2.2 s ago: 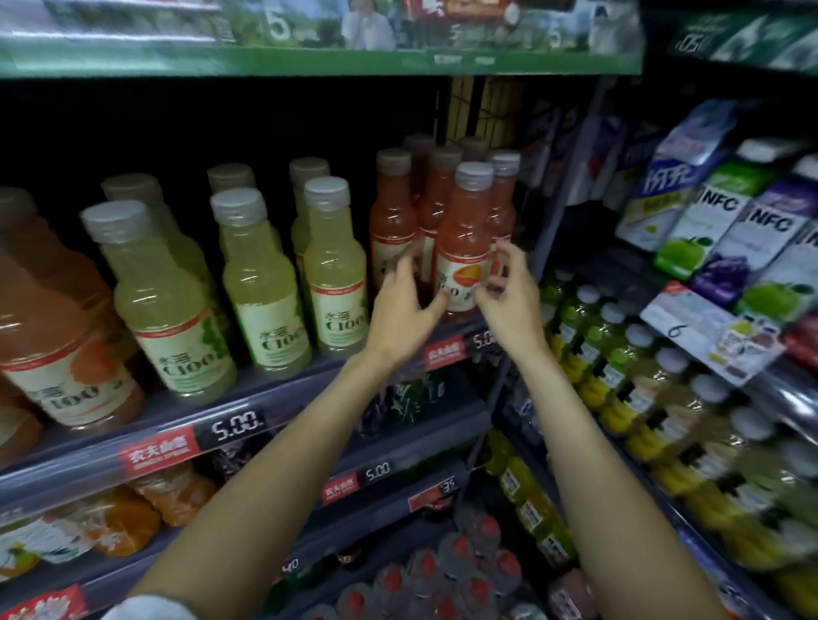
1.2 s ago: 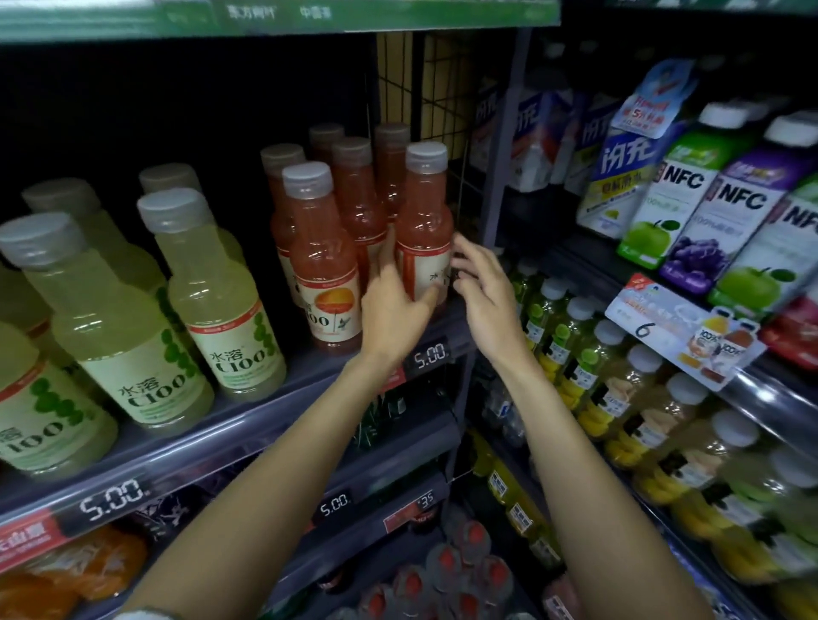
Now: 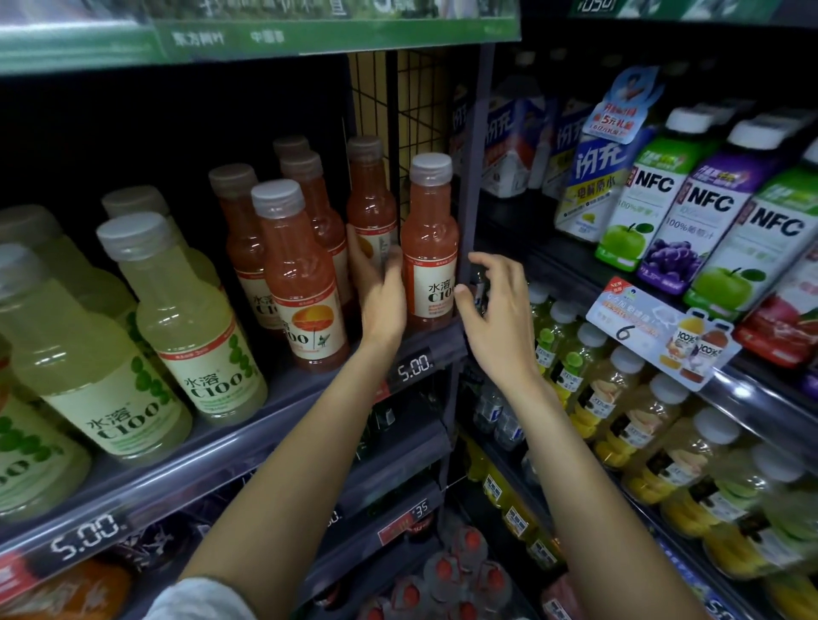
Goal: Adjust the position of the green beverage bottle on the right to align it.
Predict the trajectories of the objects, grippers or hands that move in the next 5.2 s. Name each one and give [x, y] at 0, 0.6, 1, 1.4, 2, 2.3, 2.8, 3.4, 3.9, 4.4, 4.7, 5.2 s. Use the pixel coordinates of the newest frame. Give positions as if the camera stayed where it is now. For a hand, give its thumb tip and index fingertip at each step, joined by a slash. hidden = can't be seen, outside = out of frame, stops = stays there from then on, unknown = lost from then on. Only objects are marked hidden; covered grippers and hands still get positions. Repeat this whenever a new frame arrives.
red C100 juice bottle: [302, 281] [302, 281] [302, 281] [302, 281] [303, 268] [318, 264] [376, 263] [407, 271] [404, 277] [393, 274] [376, 267] [345, 263]
red C100 juice bottle: [429, 245] [429, 245] [427, 242] [423, 242] [382, 237] stops
red C100 juice bottle: [322, 230] [322, 230] [322, 230] [322, 230] [322, 230] [322, 230] [305, 227] [325, 228] [338, 228] [324, 228] [330, 233] [323, 219]
red C100 juice bottle: [372, 211] [387, 204] [386, 207] [387, 206] [342, 185] stops
left hand: [394, 246]/[350, 225] [371, 216]/[369, 229] [376, 221]/[363, 219] [385, 227]/[375, 226] [310, 301]/[272, 265] [286, 283]/[273, 252] [323, 265]/[293, 236] [345, 259]/[301, 245] [375, 269]/[313, 238] [359, 251]/[291, 214] [344, 259]/[309, 227] [307, 215]/[318, 217]
right hand: [460, 286]/[470, 255] [453, 287]/[466, 256] [434, 282]/[460, 251] [432, 283]/[460, 251] [311, 326]/[334, 270] [296, 303]/[346, 255] [352, 294]/[411, 235] [375, 308]/[439, 257] [374, 311]/[438, 262] [369, 308]/[432, 254] [365, 304]/[420, 243] [326, 265]/[395, 215]

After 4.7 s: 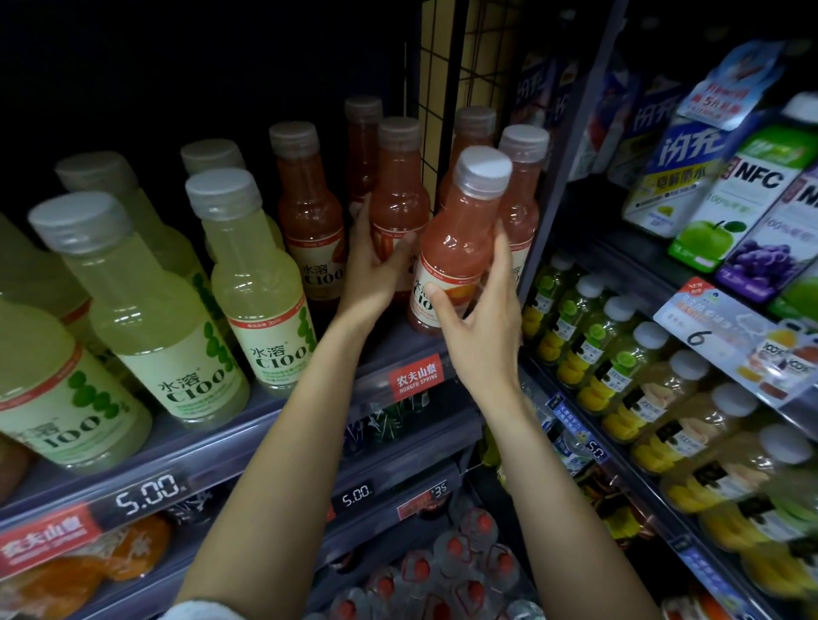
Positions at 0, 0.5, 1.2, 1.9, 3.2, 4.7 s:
red C100 juice bottle: [456, 245] [432, 240] [433, 243] [452, 294] stops
red C100 juice bottle: [311, 217] [311, 217] [311, 217] [311, 217] [517, 345] [494, 322]
red C100 juice bottle: [399, 205] [397, 189] [397, 187] [399, 173] stops
red C100 juice bottle: [362, 156] [362, 156] [362, 156] [362, 156] [367, 143] [336, 213]
left hand: [408, 234]/[373, 197] [381, 184]/[386, 186] [388, 189]/[386, 180] [293, 272]/[286, 243] [354, 156]/[346, 113] [335, 172]/[299, 129]
right hand: [434, 284]/[500, 223] [402, 239]/[481, 190] [417, 234]/[469, 164] [339, 200]/[344, 162] [530, 297]/[558, 235] [492, 275]/[529, 219]

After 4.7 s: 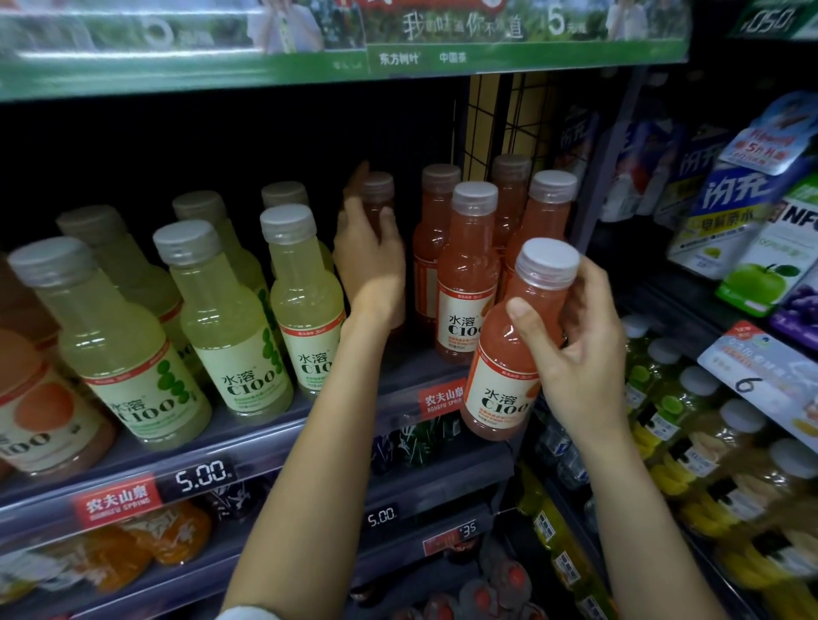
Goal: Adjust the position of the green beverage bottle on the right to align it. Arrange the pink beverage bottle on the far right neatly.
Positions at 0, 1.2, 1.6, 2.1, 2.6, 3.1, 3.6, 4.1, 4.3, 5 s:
red C100 juice bottle: [515, 345] [425, 269] [402, 267] [396, 284] [397, 285] [399, 287] [402, 286] [400, 284] [402, 282] [415, 282]
red C100 juice bottle: [381, 243] [366, 234] [366, 234] [366, 234] [366, 234] [366, 234] [366, 234] [366, 234] [366, 234] [380, 230]
left hand: [382, 209]/[356, 173] [445, 317]/[382, 245] [419, 312]/[365, 249] [415, 318]/[363, 264] [423, 237]/[358, 196] [358, 169]/[387, 190] [367, 202]/[367, 193] [377, 260]/[340, 241] [356, 259]/[341, 239] [380, 251]/[357, 233]
right hand: [512, 300]/[549, 252] [408, 236]/[438, 178] [390, 241]/[413, 194] [376, 249]/[398, 198] [448, 227]/[440, 201] [392, 263]/[415, 211] [397, 257]/[418, 207] [524, 319]/[524, 293] [516, 325]/[516, 298] [458, 297]/[506, 256]

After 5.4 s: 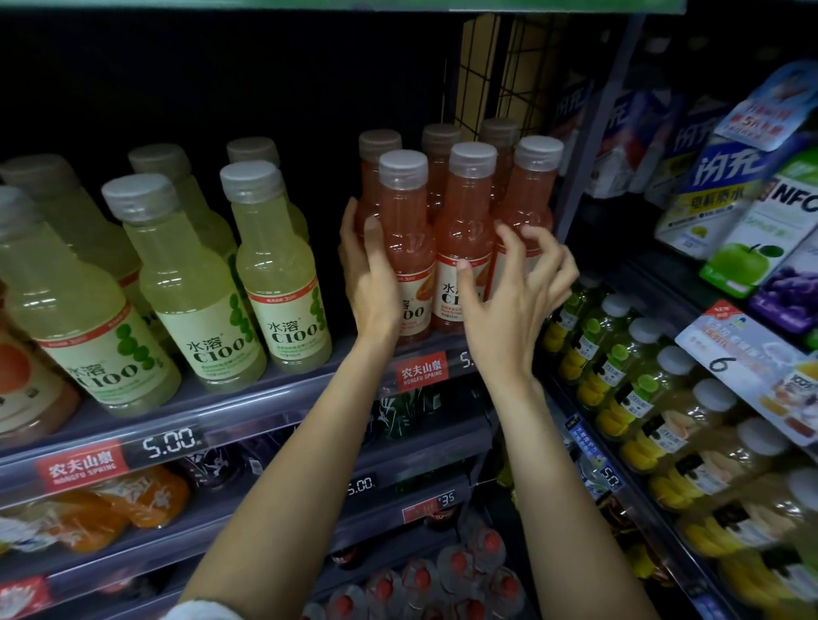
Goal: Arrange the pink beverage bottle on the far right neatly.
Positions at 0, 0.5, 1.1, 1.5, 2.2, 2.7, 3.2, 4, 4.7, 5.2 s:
red C100 juice bottle: [406, 247] [407, 246] [425, 259] stops
green C100 juice bottle: [77, 313] [77, 313] [77, 313] [77, 306] [96, 307] [144, 301] [148, 298] [112, 307] stops
green C100 juice bottle: [192, 289] [192, 289] [192, 289] [192, 289] [187, 291] [214, 285] [217, 283] [203, 293] stops
green C100 juice bottle: [280, 271] [280, 271] [280, 271] [281, 273] [276, 271] [288, 270] [292, 268] [293, 283] stops
green C100 juice bottle: [83, 230] [83, 230] [83, 230] [83, 230] [25, 210] [78, 202] [75, 198] [69, 240] stops
green C100 juice bottle: [198, 208] [198, 208] [198, 208] [198, 208] [180, 205] [188, 202] [180, 200] [138, 170] stops
green C100 juice bottle: [253, 152] [253, 152] [253, 152] [253, 152] [243, 196] [250, 193] [247, 190] [227, 162] stops
orange C100 juice bottle: [15, 371] [15, 371] [15, 371] [15, 371] [15, 371] [15, 371] [15, 371] [15, 371] [15, 371] outside
left hand: [369, 214]/[348, 194] [394, 254]/[369, 221] [16, 268]/outside [79, 246]/[65, 214] [79, 265]/[38, 222] [43, 252]/[97, 230] [50, 248]/[97, 225] [2, 370]/[17, 327] outside outside
right hand: [465, 258]/[499, 229] [439, 271]/[447, 241] [233, 284]/[266, 239] [249, 275]/[289, 235] [235, 270]/[284, 224] [244, 270]/[296, 214] [255, 269]/[295, 209] [202, 311]/[224, 261] outside outside

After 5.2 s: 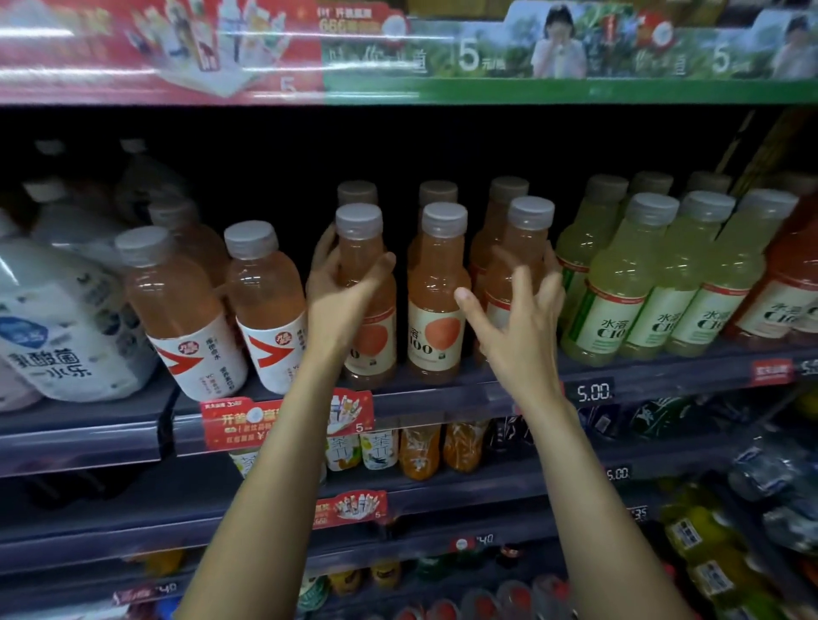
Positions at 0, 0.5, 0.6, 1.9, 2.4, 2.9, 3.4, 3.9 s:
orange C100 juice bottle: [438, 293] [438, 292] [438, 292] [462, 293] stops
orange C100 juice bottle: [367, 294] [376, 292] [376, 293] [400, 296] stops
orange C100 juice bottle: [492, 228] [493, 228] [492, 227] [503, 221] [500, 205] stops
orange C100 juice bottle: [436, 194] [436, 194] [436, 194] [442, 224] [438, 215] stops
orange C100 juice bottle: [357, 194] [372, 192] [370, 193] [383, 206] [374, 251] stops
pink vitamin water bottle: [271, 309] [271, 309] [271, 309] [271, 309] [271, 309] [280, 306] [288, 305] [295, 304]
pink vitamin water bottle: [183, 316] [183, 316] [183, 316] [183, 316] [183, 316] [204, 310] [228, 308] [236, 307]
pink vitamin water bottle: [196, 240] [196, 240] [196, 240] [196, 240] [196, 240] [196, 240] [197, 215] [205, 214]
left hand: [397, 254]/[383, 230] [398, 257]/[399, 230] [402, 256]/[398, 230] [384, 298]/[360, 263] [109, 318]/[110, 291] [150, 283]/[210, 288] [157, 283]/[218, 281] [175, 266]/[223, 265]
right hand: [461, 287]/[493, 259] [454, 266]/[481, 259] [434, 266]/[466, 262] [512, 296]/[523, 268] [311, 365]/[326, 298] [275, 324]/[300, 285] [301, 317]/[314, 284] [258, 342]/[312, 280]

